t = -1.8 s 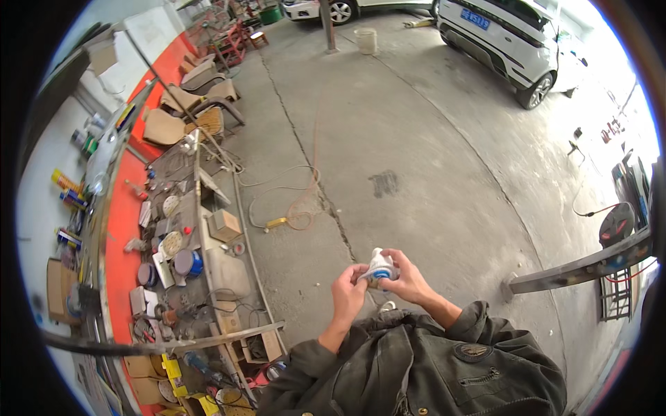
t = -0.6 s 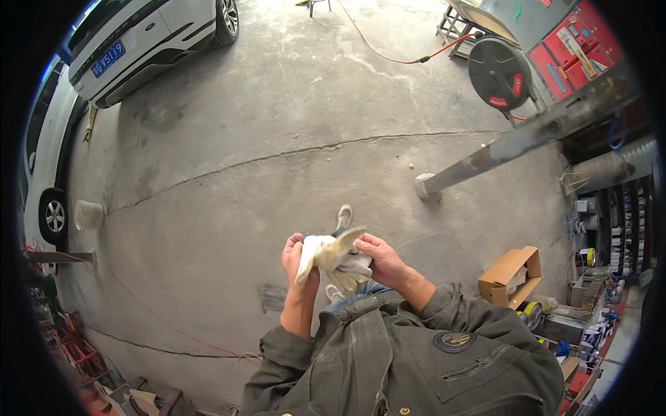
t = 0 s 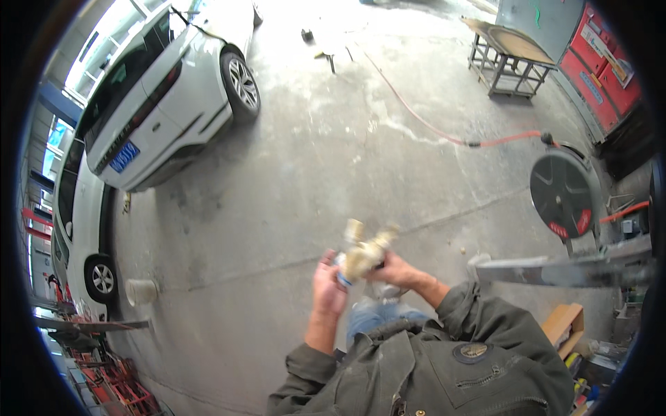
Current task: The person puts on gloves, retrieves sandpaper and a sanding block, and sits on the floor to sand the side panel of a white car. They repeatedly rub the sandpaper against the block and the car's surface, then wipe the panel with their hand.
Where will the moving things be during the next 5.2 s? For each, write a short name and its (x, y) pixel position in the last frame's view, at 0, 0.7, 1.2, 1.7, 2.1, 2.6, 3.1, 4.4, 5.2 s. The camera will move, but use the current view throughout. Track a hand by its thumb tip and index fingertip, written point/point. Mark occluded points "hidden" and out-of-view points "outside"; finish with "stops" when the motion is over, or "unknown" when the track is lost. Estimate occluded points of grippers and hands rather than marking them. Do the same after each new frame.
left hand: (338, 266)/(332, 251) (326, 91)/(318, 93) (315, 50)/(309, 50) (314, 35)/(308, 44) (296, 36)/(295, 38) (271, 42)/(274, 43) (265, 12)/(271, 12) outside outside
right hand: (364, 273)/(358, 258) (365, 104)/(370, 105) (343, 49)/(343, 52) (313, 42)/(316, 46) (296, 30)/(300, 33) (273, 33)/(277, 33) (263, 12)/(266, 11) outside outside

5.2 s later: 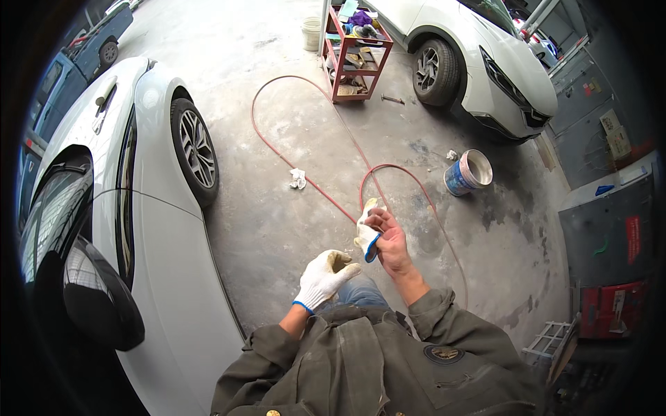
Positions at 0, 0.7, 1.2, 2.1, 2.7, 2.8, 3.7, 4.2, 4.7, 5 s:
long green flexible board: hidden (336, 36) (336, 36) (336, 36) (336, 36) (336, 36) (336, 36) (331, 32) (303, 24) (294, 22)
left hand: (353, 269)/(345, 261) (286, 134)/(282, 148) (287, 85)/(280, 92) (281, 36)/(274, 43) (286, 22)/(280, 27) (286, 20)/(280, 25) (262, 53)/(262, 56) (263, 46)/(262, 49) (289, 34)/(291, 40) (280, 30)/(281, 35)
right hand: (368, 233)/(371, 210) (292, 118)/(290, 117) (297, 71)/(297, 72) (286, 47)/(287, 52) (293, 25)/(294, 34) (293, 28)/(293, 34) (340, 46)/(335, 49) (330, 43)/(327, 45) (292, 33)/(290, 36) (291, 30)/(290, 37)

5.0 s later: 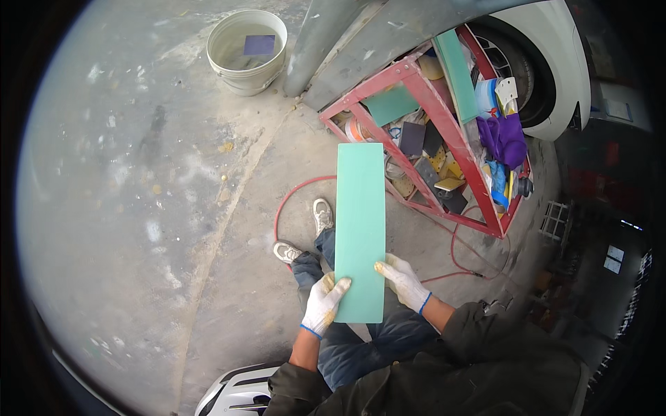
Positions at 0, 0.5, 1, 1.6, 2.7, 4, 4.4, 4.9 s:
long green flexible board: (360, 232) (314, 303) (320, 273) (305, 305) (92, 346) (435, 325) (540, 274) (547, 295)
dark rectangular metal scraper: hidden hidden hidden hidden hidden (535, 275) (516, 333) (525, 329)
smeared grey metal scraper: hidden hidden hidden hidden hidden (531, 278) (522, 321) (527, 323)
left hand: (347, 280)/(350, 275) (247, 248)/(260, 259) (315, 310)/(316, 315) (251, 290)/(271, 273) unknown
right hand: (377, 263)/(370, 259) (320, 296)/(321, 299) (328, 248)/(326, 260) (286, 301)/(287, 303) (455, 265)/(416, 254) (535, 284)/(535, 271) (515, 337)/(516, 334) (525, 332)/(525, 329)

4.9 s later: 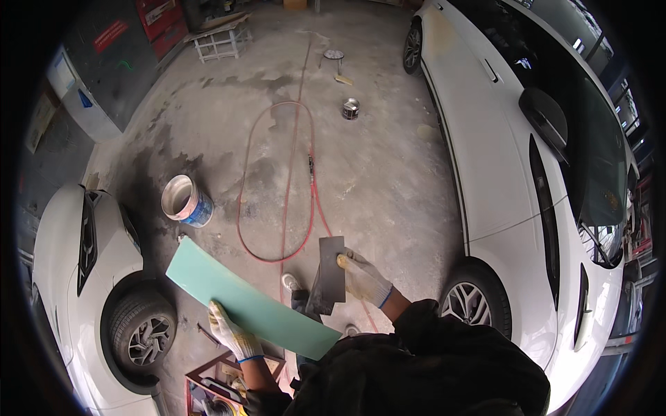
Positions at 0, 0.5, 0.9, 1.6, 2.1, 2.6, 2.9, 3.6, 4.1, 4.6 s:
long green flexible board: (250, 305) (225, 116) (287, 60) (332, 38) (350, 34) (357, 32) (347, 45) (347, 43) (345, 47) (374, 37)
dark rectangular metal scraper: (332, 269) (240, 170) (290, 75) (340, 49) (354, 49) (353, 48) (338, 55) (333, 50) (330, 50) (358, 43)
smeared grey metal scraper: (315, 300) (236, 185) (278, 84) (331, 51) (350, 48) (348, 48) (331, 53) (328, 46) (329, 46) (354, 42)
left hand: (210, 304)/(221, 300) (211, 138)/(219, 141) (212, 81)/(233, 79) (263, 41)/(268, 48) (300, 22)/(300, 28) (327, 32)/(330, 31) (340, 57)/(344, 54) (314, 64)/(318, 66) (331, 61)/(337, 65) (326, 70)/(328, 74)
right hand: (339, 258)/(333, 255) (242, 164)/(247, 169) (297, 71)/(295, 73) (345, 46)/(343, 49) (359, 47)/(357, 50) (357, 48)/(356, 49) (341, 54)/(340, 55) (336, 50)/(335, 52) (332, 50)/(331, 52) (359, 42)/(359, 45)

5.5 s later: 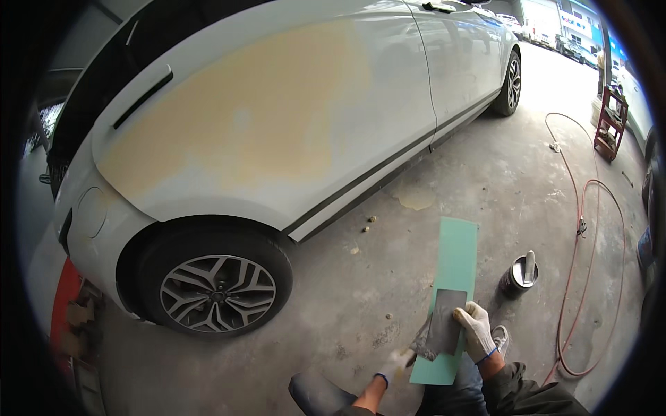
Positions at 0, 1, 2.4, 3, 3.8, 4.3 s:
long green flexible board: (451, 289) (285, 285) (290, 289) stops
dark rectangular metal scraper: (446, 321) (465, 317) (439, 301) (451, 279) (414, 312) (417, 324)
smeared grey metal scraper: (425, 341) (439, 343) (416, 326) (394, 322) (371, 306) (387, 315)
left hand: (408, 349)/(412, 349) (256, 282)/(264, 277) (291, 294)/(290, 297) (386, 331)/(389, 329) (380, 319)/(376, 311) (399, 332)/(392, 337)
right hand: (458, 308)/(460, 313) (478, 305)/(477, 306) (450, 287)/(446, 286) (461, 274)/(459, 270) (413, 312)/(411, 307) (408, 330)/(410, 327)

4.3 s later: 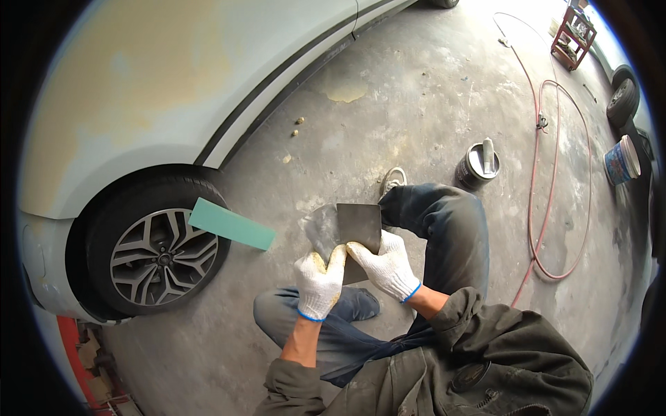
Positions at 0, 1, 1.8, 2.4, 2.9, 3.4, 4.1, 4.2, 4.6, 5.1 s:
dark rectangular metal scraper: (359, 237) (354, 243) (336, 254) (360, 246) (357, 257) (359, 256) (355, 267) (354, 265) (362, 246) (359, 243)
smeared grey metal scraper: (322, 231) (312, 240) (342, 300) (315, 243) (326, 265) (336, 272) (350, 318) (350, 318) (360, 307) (362, 306)
left hand: (341, 250)/(335, 256) (331, 248)/(328, 251) (338, 276)/(338, 280) (332, 258)/(327, 254) (342, 268)/(339, 266) (342, 279)/(340, 269) (345, 285)/(347, 274) (347, 286)/(350, 276) (349, 277)/(350, 260) (353, 281)/(354, 265)
right hand: (350, 246)/(352, 242) (346, 251)/(347, 250) (340, 262)/(340, 253) (353, 253)/(355, 252) (353, 266)/(352, 261) (354, 269)/(354, 263) (354, 272)/(351, 263) (353, 273)/(350, 264) (359, 256)/(359, 254) (359, 255)/(358, 251)

